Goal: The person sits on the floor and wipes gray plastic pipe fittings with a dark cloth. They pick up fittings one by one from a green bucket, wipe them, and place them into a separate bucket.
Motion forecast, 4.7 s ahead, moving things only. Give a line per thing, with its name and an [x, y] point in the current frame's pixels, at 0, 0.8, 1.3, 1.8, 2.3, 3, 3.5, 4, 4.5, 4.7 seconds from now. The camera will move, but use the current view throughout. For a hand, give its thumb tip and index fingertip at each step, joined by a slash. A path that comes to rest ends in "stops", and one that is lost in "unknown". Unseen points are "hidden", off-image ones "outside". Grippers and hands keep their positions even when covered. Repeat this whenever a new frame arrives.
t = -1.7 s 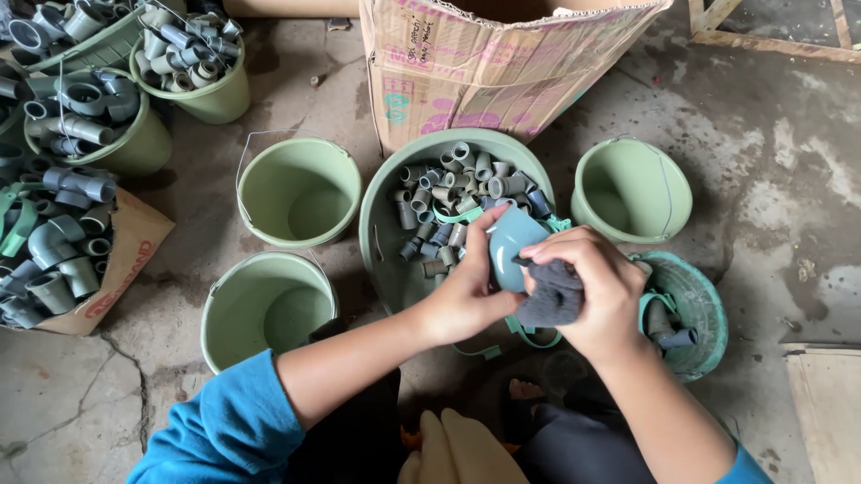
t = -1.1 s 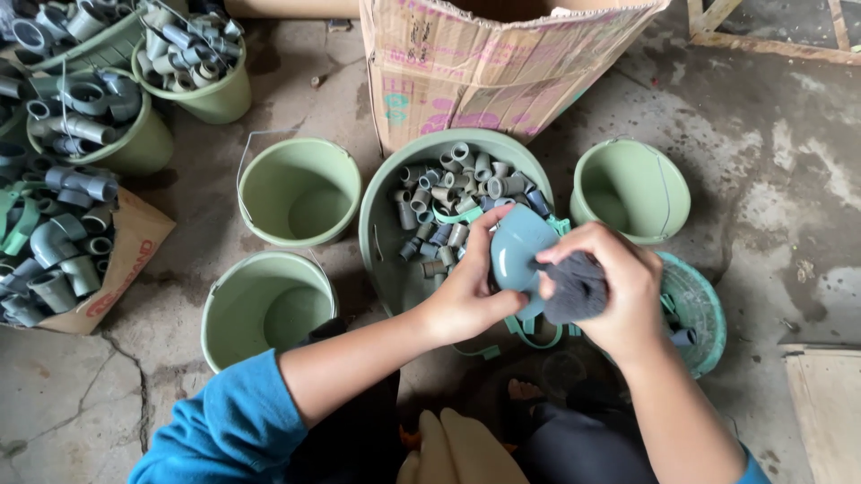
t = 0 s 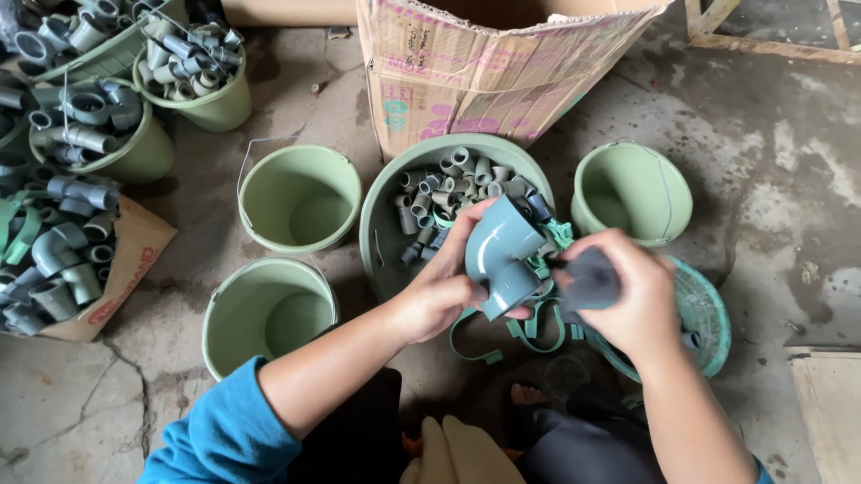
large blue-gray pipe elbow: [500, 253] [518, 264] [519, 270] [523, 269] [501, 249] [518, 253] [524, 265] [517, 270] [500, 262] [502, 262]
dark gray and lime cloth: [587, 282] [545, 292] [616, 275] [612, 261] [546, 275] [523, 302] [542, 309] [563, 300] [563, 291] [586, 256]
left hand: [485, 298]/[509, 205] [528, 311]/[516, 228] [517, 308]/[519, 230] [516, 313]/[526, 222] [512, 268]/[500, 199] [505, 259]/[517, 217] [504, 255]/[536, 230] [494, 241]/[530, 210] [496, 274]/[520, 258] [488, 271]/[519, 254]
right hand: [557, 274]/[568, 258] [552, 278]/[547, 275] [559, 269]/[590, 260] [564, 226]/[598, 236] [506, 264]/[557, 203] [476, 314]/[498, 264] [513, 311]/[530, 257] [529, 303]/[540, 272] [538, 274]/[567, 277] [564, 263]/[580, 253]

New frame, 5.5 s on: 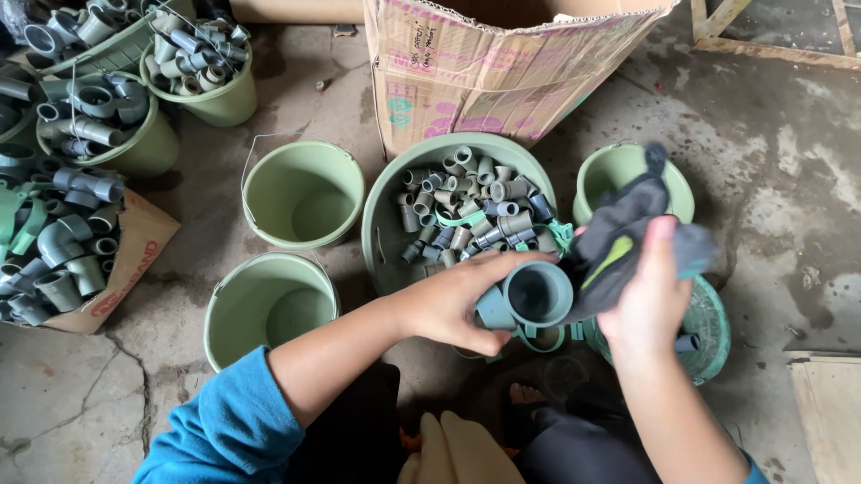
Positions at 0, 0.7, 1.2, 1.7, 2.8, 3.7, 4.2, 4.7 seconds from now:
large blue-gray pipe elbow: [525, 297] [526, 251] [499, 275] [497, 268] [526, 282] [505, 266] [495, 257] [494, 253]
dark gray and lime cloth: [627, 242] [546, 274] [570, 287] [543, 286] [552, 277] [558, 290] [556, 279] [579, 267]
left hand: [507, 339]/[551, 259] [523, 310]/[509, 238] [484, 230]/[495, 237] [517, 314]/[512, 239] [528, 289]/[531, 256] [488, 226]/[478, 263] [482, 252]/[488, 251] [482, 243]/[492, 291]
right hand: [655, 208]/[642, 222] [511, 263]/[532, 218] [527, 278]/[541, 251] [563, 248]/[559, 223] [542, 229]/[541, 234] [505, 292]/[531, 264] [511, 282]/[529, 273] [529, 264]/[553, 254]

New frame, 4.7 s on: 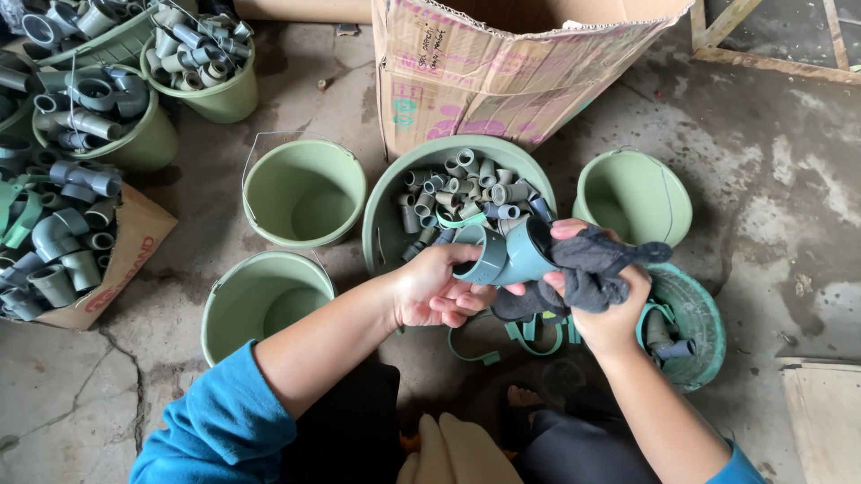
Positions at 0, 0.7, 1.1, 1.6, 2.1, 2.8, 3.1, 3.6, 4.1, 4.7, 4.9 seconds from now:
large blue-gray pipe elbow: [500, 255] [514, 253] [525, 261] [561, 312] [590, 286] [676, 315] [664, 325] [680, 319] stops
dark gray and lime cloth: [585, 272] [560, 310] [566, 293] [582, 284] [644, 354] [703, 381] [680, 376] [657, 371] [624, 350] [507, 251] [481, 237]
left hand: [488, 245]/[498, 293] [494, 257]/[523, 238] [497, 278]/[520, 218] [546, 311]/[572, 268] [539, 291]/[589, 227] [655, 308]/[648, 290] [673, 327]/[644, 314] [653, 319]/[626, 308] [645, 309]/[625, 307] [515, 261]/[504, 228] [482, 249]/[467, 220]
right hand: [535, 267]/[559, 257] [567, 235]/[567, 232] [541, 272]/[564, 236] [550, 287]/[583, 260] [672, 280]/[635, 272] [692, 321]/[703, 322] [695, 338]/[692, 356] [666, 332]/[662, 353] [651, 322]/[644, 323] [522, 224]/[517, 213] [491, 252]/[498, 211]

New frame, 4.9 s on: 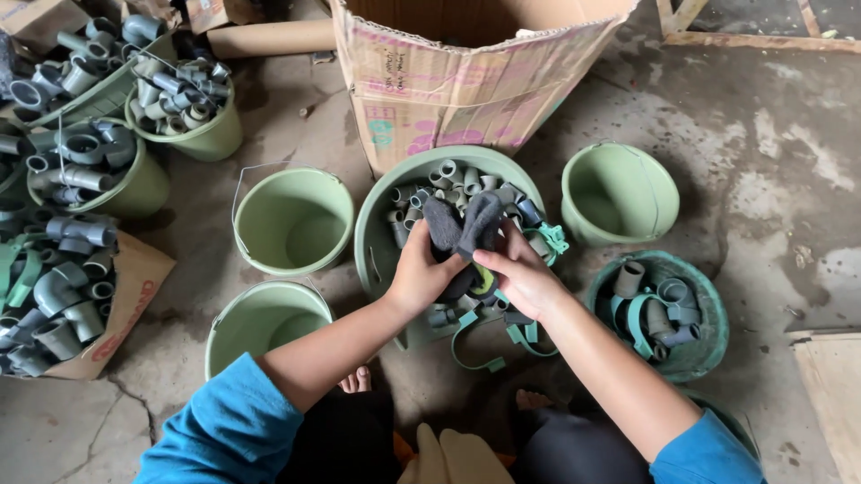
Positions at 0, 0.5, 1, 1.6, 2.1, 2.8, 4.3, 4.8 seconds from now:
dark gray and lime cloth: [465, 239] [520, 244] [539, 300] [540, 301] [536, 254] [553, 250] [482, 294] [497, 339]
small gray straight pipe connector: hidden hidden hidden [490, 210] [465, 230] [488, 252] hidden hidden
left hand: [468, 251]/[451, 224] [502, 283]/[526, 243] [481, 249]/[489, 210] [497, 228]/[499, 213] [472, 250]/[473, 205] [490, 261]/[485, 243] [473, 250]/[468, 282] [489, 280]/[461, 289]
right hand: [475, 253]/[480, 213] [523, 219]/[495, 218] [542, 276]/[553, 280] [540, 278]/[553, 286] [556, 230]/[543, 221] [588, 235]/[570, 200] [498, 272]/[496, 261] [481, 282]/[491, 293]

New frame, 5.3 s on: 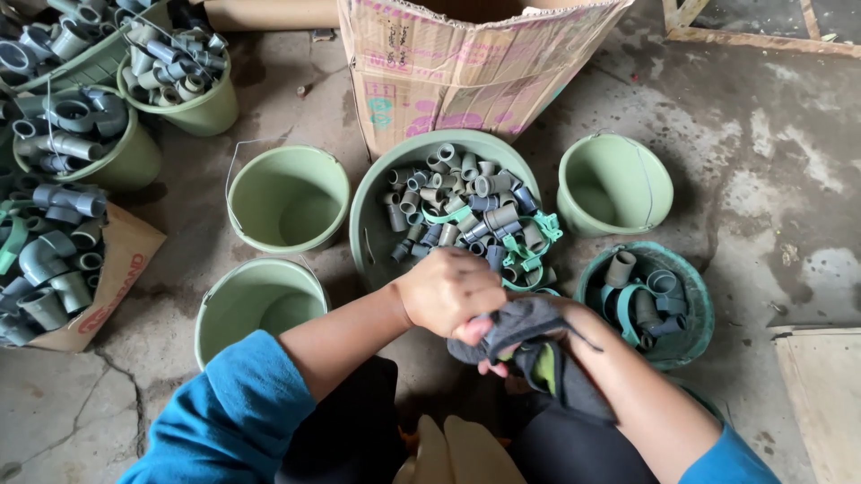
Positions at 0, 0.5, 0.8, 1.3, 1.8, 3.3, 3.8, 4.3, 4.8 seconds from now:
dark gray and lime cloth: [535, 350] [487, 249] [515, 277] [509, 285] [501, 285] [532, 279] [561, 274] [528, 269] [535, 278]
small gray straight pipe connector: hidden [476, 249] [462, 229] [449, 219] [478, 233] [502, 250] [506, 257] [494, 254] [493, 255]
left hand: [488, 331]/[498, 307] [465, 226]/[474, 258] [446, 209]/[454, 244] [459, 213]/[444, 213] [492, 234]/[469, 237] [500, 278]/[477, 255] [499, 269]/[492, 252] [506, 278]/[482, 245] [502, 279]/[482, 246]
right hand: [498, 310]/[490, 336] [510, 238]/[494, 225] [475, 252]/[483, 200] [491, 235]/[486, 254] [480, 252]/[488, 228] [515, 253]/[516, 227] [556, 251]/[542, 215] [506, 256]/[528, 215] [508, 252]/[529, 226]

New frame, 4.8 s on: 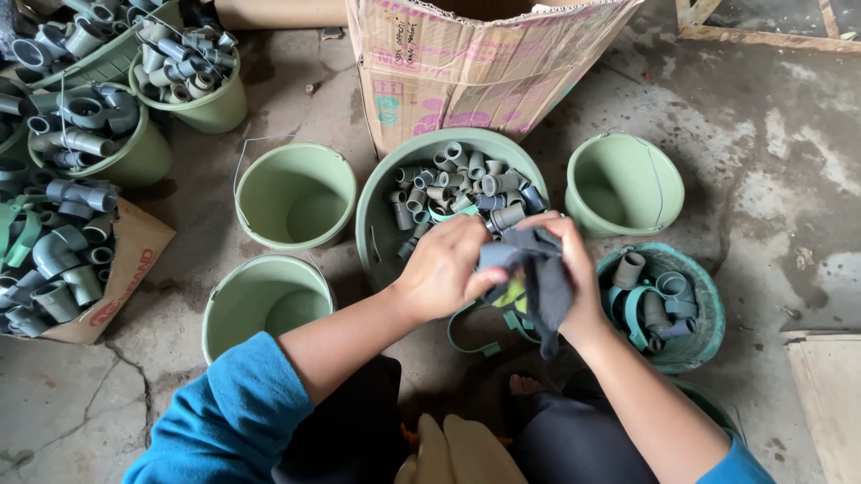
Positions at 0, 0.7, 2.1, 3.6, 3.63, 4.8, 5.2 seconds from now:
dark gray and lime cloth: [540, 280] [554, 267] [534, 304] [522, 289] [523, 289] [562, 273] [530, 303]
small gray straight pipe connector: [498, 255] [502, 238] [503, 256] [497, 261] [496, 261] [481, 249] [488, 274]
left hand: [506, 280]/[486, 246] [496, 270]/[478, 232] [506, 289]/[500, 244] [493, 245]/[487, 282] [493, 248]/[488, 284] [472, 215]/[470, 259] [483, 248]/[476, 262]
right hand: [512, 252]/[534, 227] [569, 217]/[525, 213] [533, 230]/[523, 242] [499, 249]/[511, 227] [499, 248]/[509, 225] [568, 245]/[564, 203] [511, 262]/[509, 230]

